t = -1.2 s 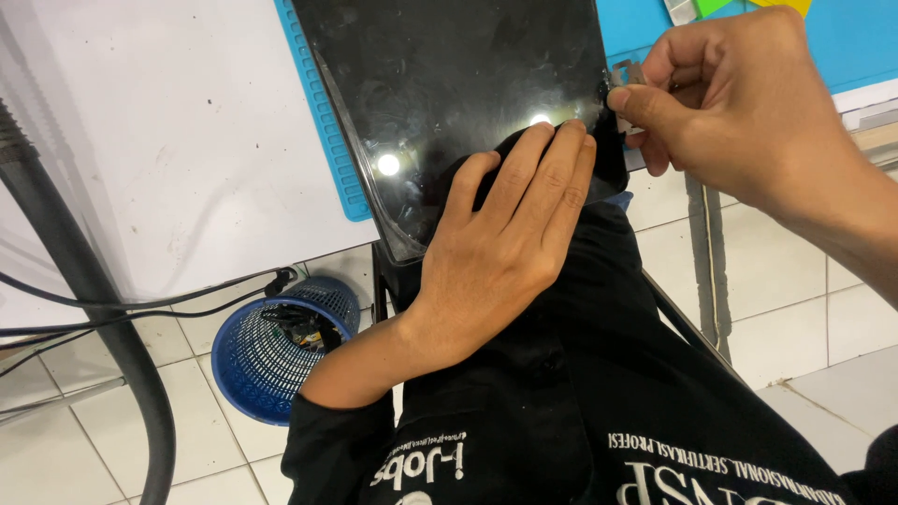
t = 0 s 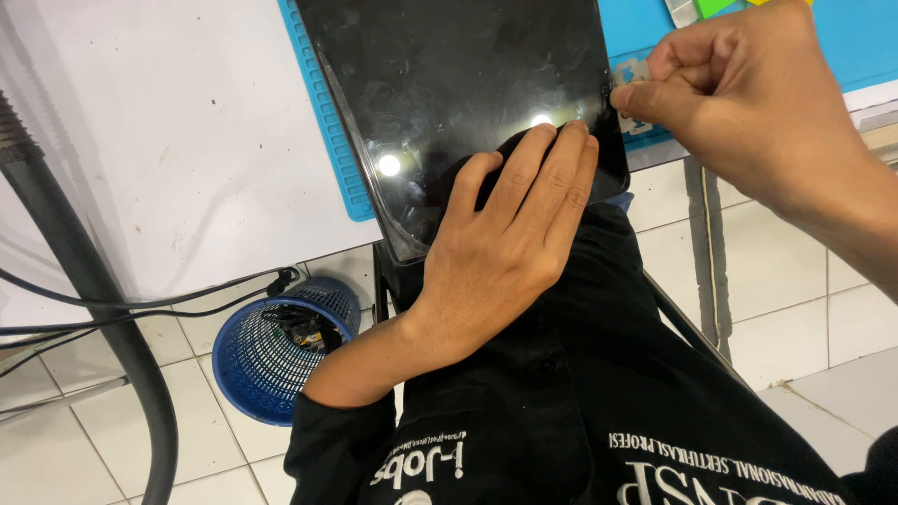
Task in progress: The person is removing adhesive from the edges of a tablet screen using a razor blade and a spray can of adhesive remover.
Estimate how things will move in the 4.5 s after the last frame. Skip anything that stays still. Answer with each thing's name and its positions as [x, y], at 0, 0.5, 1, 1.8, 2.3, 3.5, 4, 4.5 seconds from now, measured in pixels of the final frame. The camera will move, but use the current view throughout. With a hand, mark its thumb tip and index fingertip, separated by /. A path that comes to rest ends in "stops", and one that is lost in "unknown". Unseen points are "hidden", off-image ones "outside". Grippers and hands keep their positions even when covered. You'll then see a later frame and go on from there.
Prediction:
right hand: [610, 88]/[694, 131] [621, 89]/[682, 132] [620, 89]/[674, 138] [610, 87]/[696, 138] [608, 87]/[682, 136] [606, 94]/[697, 133] [607, 96]/[683, 118] [614, 91]/[682, 139]

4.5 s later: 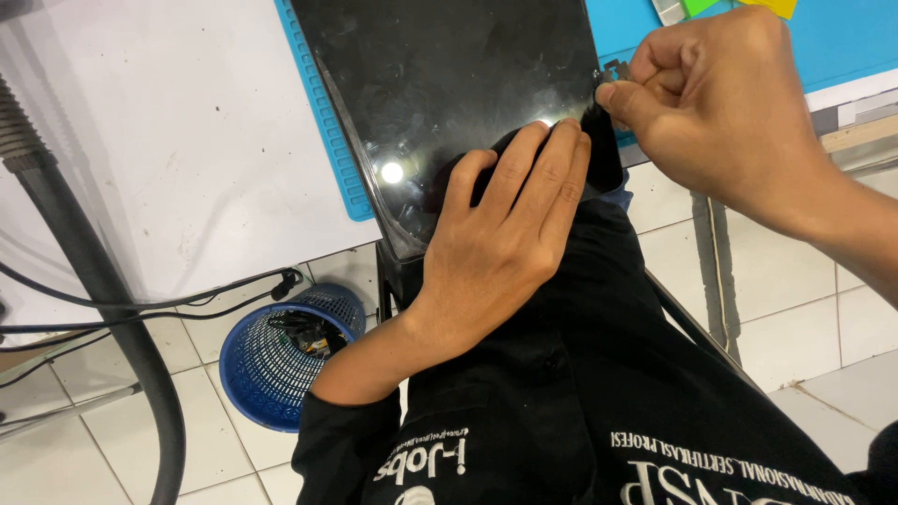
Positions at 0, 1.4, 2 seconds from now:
left hand: [555, 152]/[579, 134] [560, 151]/[585, 135] [615, 142]/[635, 103]
right hand: [605, 89]/[672, 133] [600, 94]/[681, 114] [611, 91]/[645, 128]

